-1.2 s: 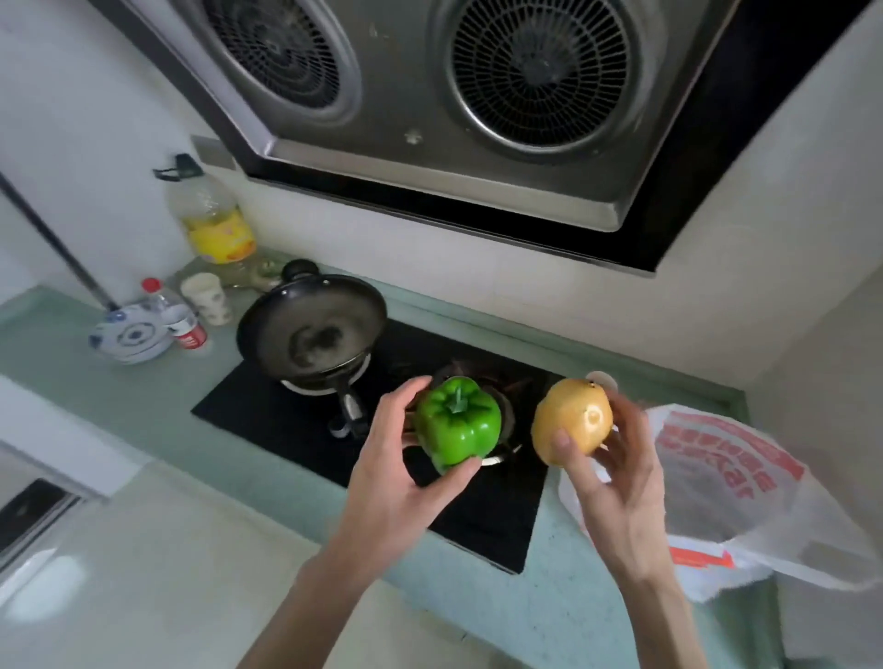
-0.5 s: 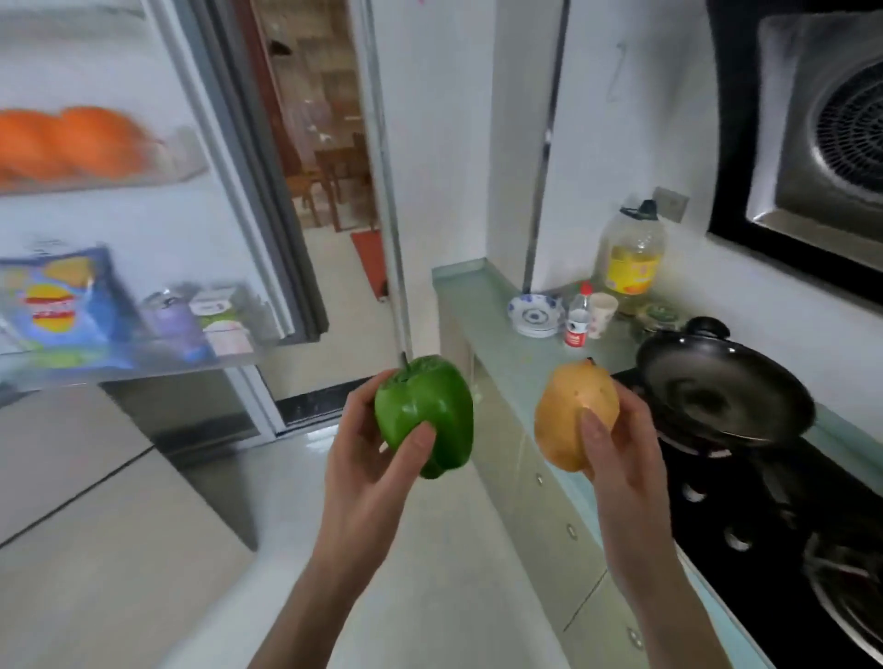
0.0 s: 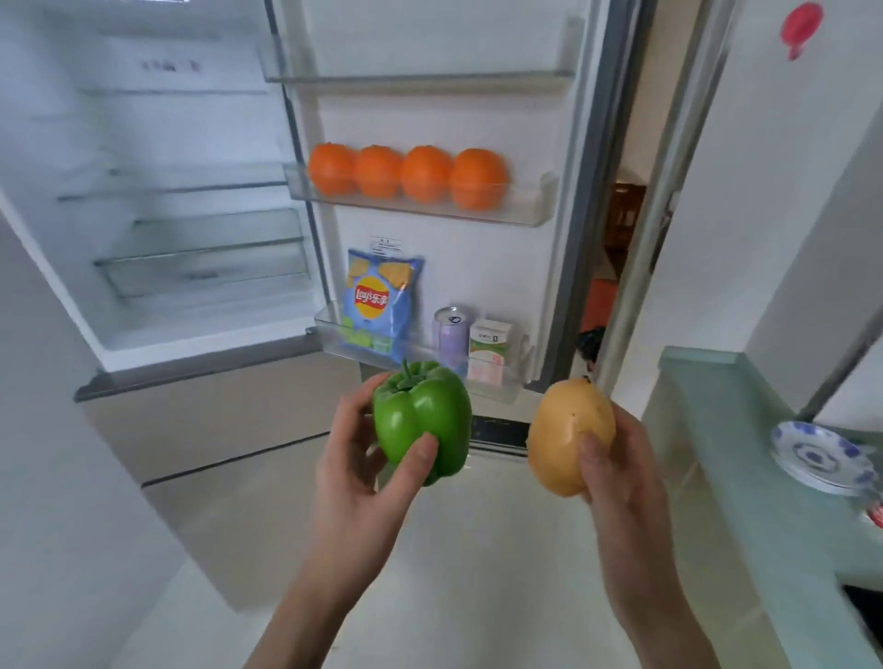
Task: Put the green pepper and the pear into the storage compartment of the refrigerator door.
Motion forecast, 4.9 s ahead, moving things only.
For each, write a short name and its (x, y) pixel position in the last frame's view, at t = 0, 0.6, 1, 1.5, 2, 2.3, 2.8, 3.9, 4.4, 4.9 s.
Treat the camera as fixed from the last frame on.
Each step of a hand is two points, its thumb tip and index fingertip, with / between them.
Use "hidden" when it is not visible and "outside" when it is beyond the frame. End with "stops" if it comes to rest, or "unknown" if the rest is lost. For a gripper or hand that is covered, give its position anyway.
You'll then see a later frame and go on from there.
green bell pepper: (422, 419) (316, 250) (278, 182) (230, 36) outside outside (305, 32) stops
yellow pear: (570, 436) (405, 255) (330, 168) (337, 35) outside outside (352, 26) (359, 35) stops
left hand: (432, 444)/(401, 384) (319, 255)/(298, 231) (281, 191)/(258, 161) (225, 53)/(215, 22) outside outside (295, 20)/(307, 5) (281, 10)/outside (271, 43)/outside (294, 179)/(296, 135)
right hand: (585, 448)/(583, 399) (399, 247)/(410, 225) (311, 158)/(339, 135) (311, 35)/(348, 2) outside outside (313, 11)/(361, 0) (332, 8)/outside (336, 29)/outside (332, 168)/(369, 130)

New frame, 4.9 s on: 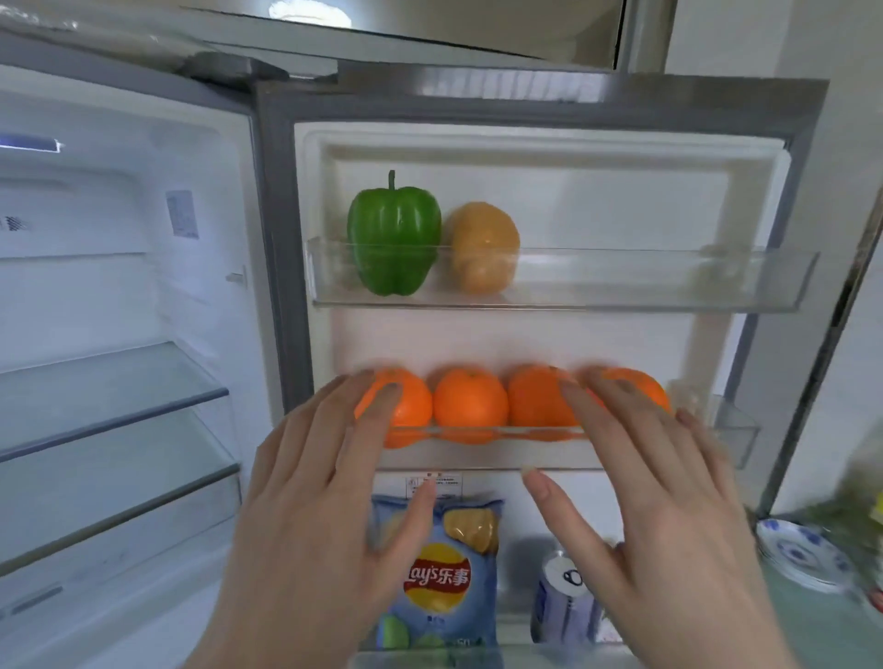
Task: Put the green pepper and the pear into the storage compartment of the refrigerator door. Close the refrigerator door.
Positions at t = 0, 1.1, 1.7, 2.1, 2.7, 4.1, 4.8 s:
refrigerator door: (538, 359) (538, 359) (549, 358) (607, 402) (687, 595) outside outside
left hand: (422, 487)/(394, 394) (789, 502)/(733, 438) (784, 497)/(752, 426) (865, 634)/(813, 522) unknown
right hand: (541, 475)/(564, 390) (780, 422)/(781, 352) (765, 407)/(726, 374) (874, 514)/(827, 435) unknown

